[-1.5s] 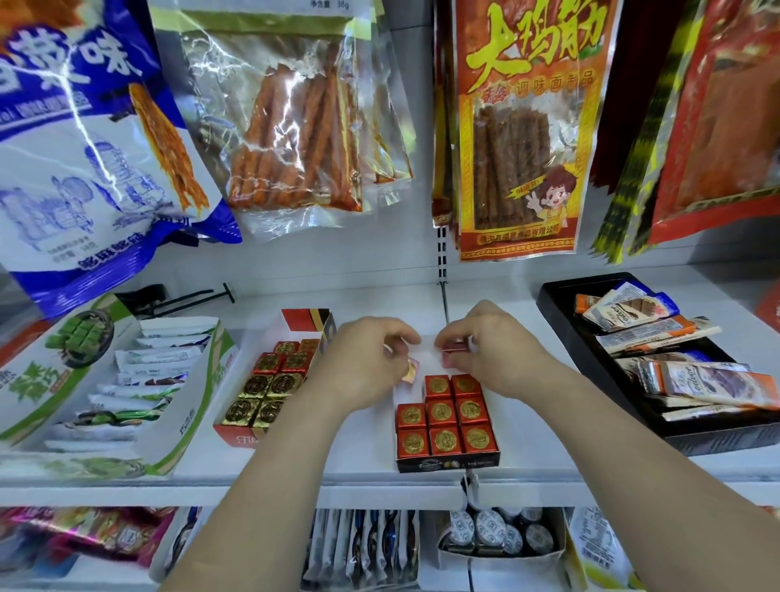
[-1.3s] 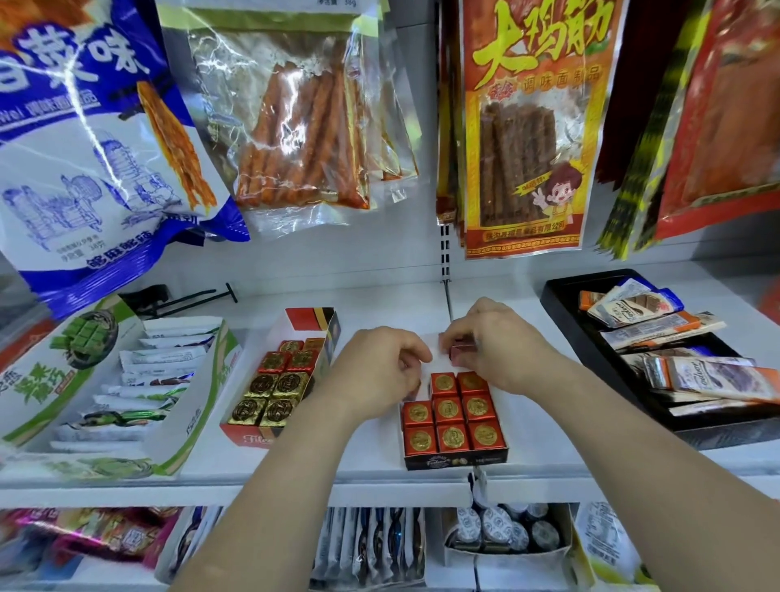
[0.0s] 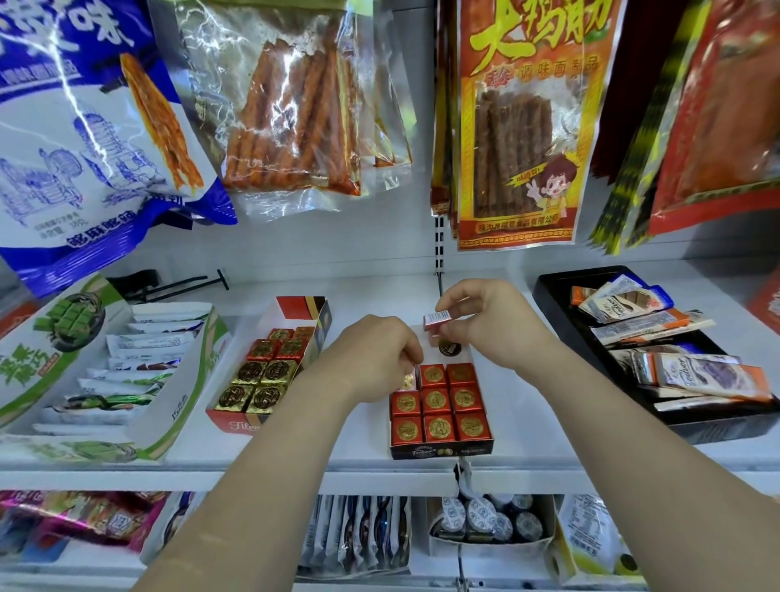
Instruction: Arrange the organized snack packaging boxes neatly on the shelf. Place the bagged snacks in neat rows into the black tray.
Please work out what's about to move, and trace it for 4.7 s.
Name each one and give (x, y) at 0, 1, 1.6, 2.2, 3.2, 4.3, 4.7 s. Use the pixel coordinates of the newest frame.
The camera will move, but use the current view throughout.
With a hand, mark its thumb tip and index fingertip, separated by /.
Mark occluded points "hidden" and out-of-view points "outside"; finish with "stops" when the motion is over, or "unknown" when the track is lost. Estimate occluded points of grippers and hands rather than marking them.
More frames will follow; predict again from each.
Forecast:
display box of red square chocolates: (439, 403) (439, 403) (439, 403) (439, 403) (439, 403) (388, 376) (384, 368)
small gold-topped chocolate square: (438, 321) (441, 335) (429, 326) (422, 340) (403, 361) (354, 345) (357, 345)
left hand: (407, 358)/(423, 353) (413, 357)/(413, 351) (405, 353)/(414, 354) (411, 362)/(427, 352) (408, 356)/(405, 352) (391, 413)/(372, 370) (432, 361)/(430, 325)
right hand: (437, 327)/(437, 314) (457, 320)/(446, 308) (441, 319)/(431, 315) (430, 328)/(423, 324) (450, 331)/(440, 327) (406, 369)/(400, 376) (428, 359)/(423, 323)

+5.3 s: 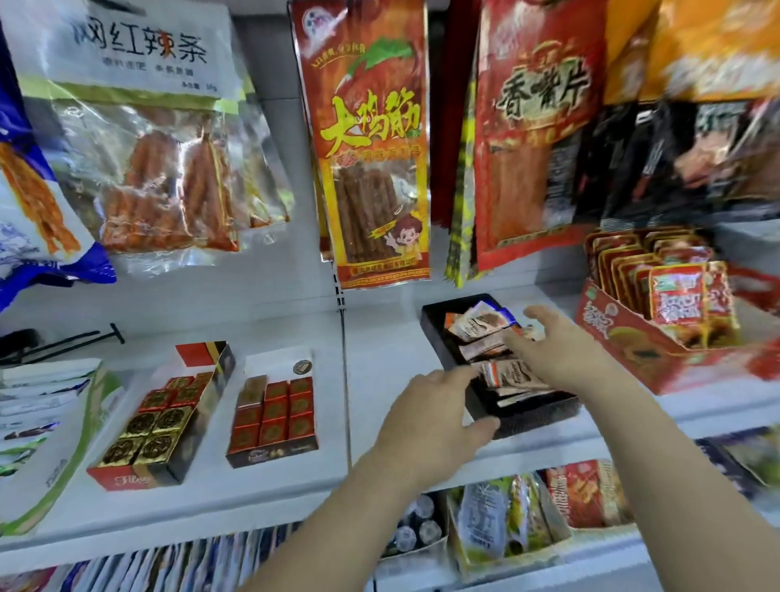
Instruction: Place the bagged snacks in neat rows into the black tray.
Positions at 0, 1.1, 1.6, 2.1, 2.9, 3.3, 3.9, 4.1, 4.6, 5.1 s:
black plastic tray: (497, 364) (428, 387) stops
bunch of orange-and-cream chocolate packets: (514, 373) (514, 373) (429, 382) (466, 341) (468, 349) (464, 353) (471, 343) (464, 347) (454, 345) (456, 344)
orange-and-cream chocolate packet: (524, 397) (524, 397) (524, 397) (445, 416) (441, 416) (439, 416) (417, 385) (417, 387) (407, 386) (418, 383)
orange-and-cream chocolate packet: hidden hidden hidden hidden hidden hidden (428, 364) (412, 340) (424, 361) (439, 357)
left hand: (500, 413)/(481, 359) (440, 404)/(424, 376) (425, 394)/(423, 369) (449, 422)/(433, 415) (433, 417)/(428, 409) (445, 435)/(433, 413) (423, 378)/(425, 372) (419, 343)/(421, 347) (427, 351)/(411, 303) (415, 362)/(410, 349)
right hand: (499, 331)/(520, 315) (444, 377)/(460, 338) (425, 401)/(420, 383) (457, 351)/(453, 350) (457, 361)/(451, 360) (456, 367)/(455, 357) (461, 346)/(443, 340) (444, 331)/(427, 346) (427, 363)/(428, 362) (436, 362)/(438, 363)

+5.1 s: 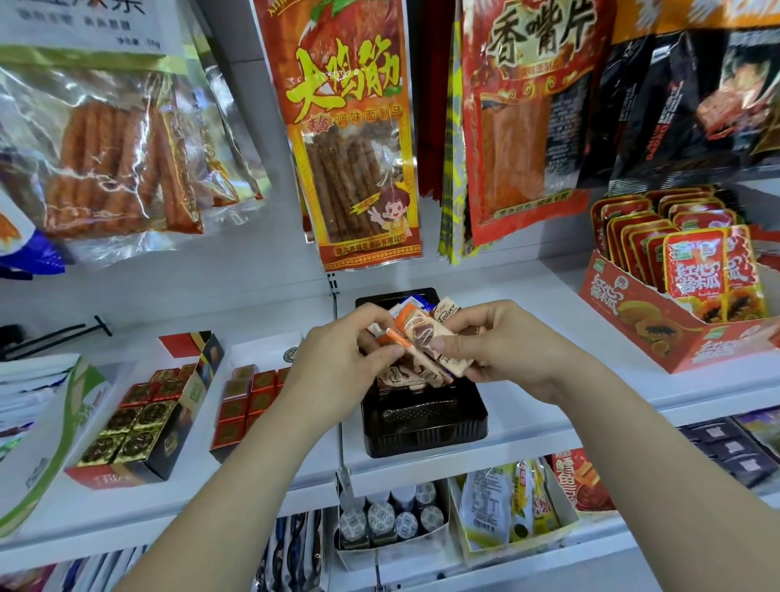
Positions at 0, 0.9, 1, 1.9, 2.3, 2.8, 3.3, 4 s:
bunch of orange-and-cream chocolate packets: (448, 327) (447, 329) (441, 334) (440, 329) (436, 337) (438, 326) (463, 316) (458, 323)
orange-and-cream chocolate packet: (408, 370) (421, 409) (421, 409) (425, 407) (422, 407) (422, 407) hidden hidden
orange-and-cream chocolate packet: (431, 341) (434, 353) (428, 363) (435, 333) (409, 347) (403, 354) (424, 402) (432, 404)
left hand: (407, 347)/(401, 334) (394, 373)/(388, 358) (392, 351)/(392, 316) (410, 397)/(401, 400) (401, 344)/(398, 321) (389, 355)/(391, 332) (409, 387)/(414, 379) (419, 406)/(420, 405)
right hand: (429, 346)/(431, 347) (426, 360)/(440, 355) (422, 372)/(437, 362) (441, 334)/(439, 327) (425, 334)/(421, 331) (441, 316)/(436, 321) (471, 305)/(461, 309) (468, 309)/(465, 306)

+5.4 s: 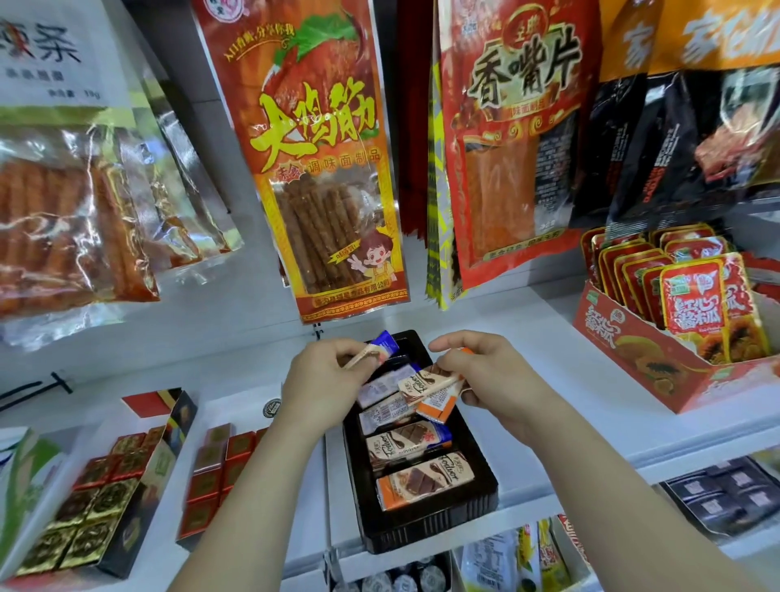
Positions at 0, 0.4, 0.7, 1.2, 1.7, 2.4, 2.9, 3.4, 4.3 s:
bunch of orange-and-cream chocolate packets: (435, 389) (413, 407) (431, 394) (450, 387) (449, 391) (436, 396) (432, 378) (447, 399) (440, 384)
blue-and-cream chocolate packet: (372, 352) (372, 357) (373, 355) (378, 359) (394, 361) (394, 361) (394, 361) (394, 361) hidden
blue-and-cream chocolate packet: (408, 441) (408, 441) (408, 441) (408, 441) (408, 441) (408, 441) (408, 441) (413, 442) (381, 372)
left hand: (377, 354)/(381, 350) (380, 355)/(370, 323) (350, 334)/(346, 332) (351, 341)/(358, 342) (380, 353)/(392, 350) (388, 374)/(388, 364) (429, 409)/(418, 369) (422, 423)/(413, 395) (383, 357)/(376, 333)
right hand: (444, 359)/(428, 354) (402, 373)/(393, 382) (428, 359)/(424, 369) (448, 352)/(451, 359) (454, 356)/(453, 361) (441, 365)/(438, 361) (436, 353)/(443, 358) (441, 393)/(434, 393) (414, 384)/(418, 383)

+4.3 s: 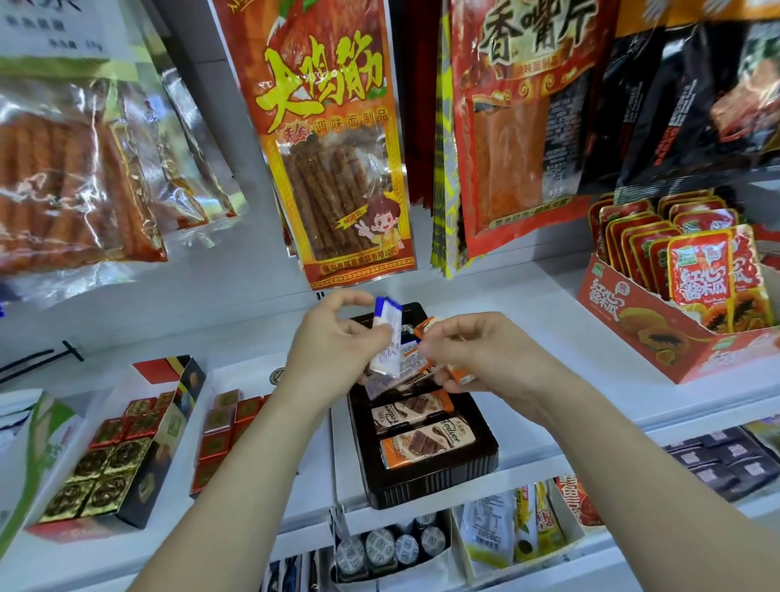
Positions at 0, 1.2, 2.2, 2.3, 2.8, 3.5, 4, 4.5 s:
bunch of orange-and-cream chocolate packets: (444, 350) (458, 342) (456, 348) (455, 352) (456, 362) (459, 368) (461, 367) (448, 331)
orange-and-cream chocolate packet: (412, 410) (412, 410) (412, 410) (412, 410) (412, 410) (412, 410) (430, 408) (399, 346)
left hand: (388, 324)/(381, 300) (363, 312)/(359, 310) (417, 402)/(418, 395) (424, 405)/(422, 396) (416, 407)/(405, 401) (423, 406)/(406, 398) (424, 409)/(417, 401) (397, 343)/(392, 320)
right hand: (418, 350)/(422, 349) (461, 335)/(441, 319) (457, 351)/(451, 340) (455, 354)/(449, 344) (456, 365)/(448, 355) (463, 371)/(451, 367) (465, 371)/(455, 359) (429, 356)/(428, 343)

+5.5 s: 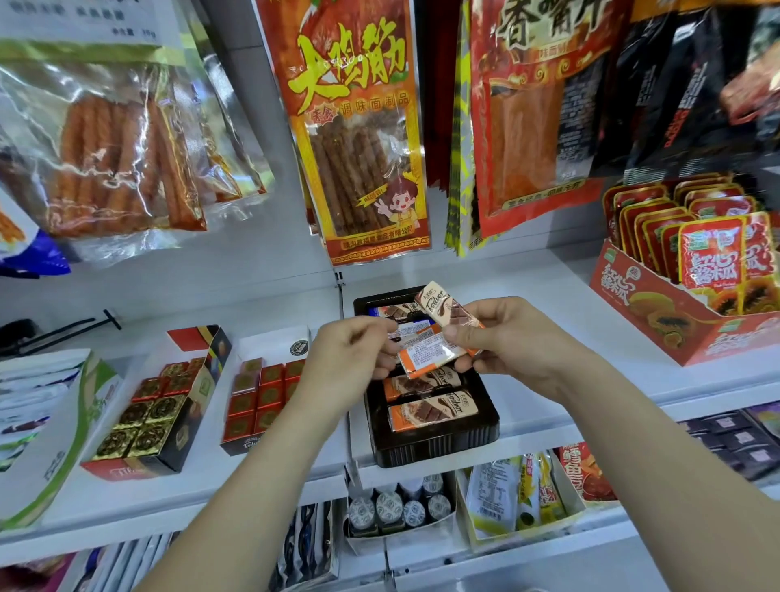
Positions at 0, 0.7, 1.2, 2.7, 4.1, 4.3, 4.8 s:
bunch of orange-and-cream chocolate packets: (447, 311) (454, 297) (447, 309) (451, 305) (508, 302) (504, 298) (493, 301)
orange-and-cream chocolate packet: (436, 360) (406, 332) (398, 323) (424, 376) stops
orange-and-white chocolate packet: (427, 350) hidden hidden (413, 347) (455, 329) (451, 322) (437, 317)
left hand: (385, 326)/(402, 326) (388, 324)/(396, 325) (384, 330)/(381, 289) (399, 344)/(404, 318) (392, 361)/(400, 350) (395, 354)/(404, 346) (410, 312)/(416, 313)
right hand: (440, 333)/(438, 329) (457, 301)/(444, 293) (424, 334)/(425, 318) (432, 346)/(439, 325) (477, 324)/(494, 305) (470, 319)/(486, 301) (452, 311)/(471, 293)

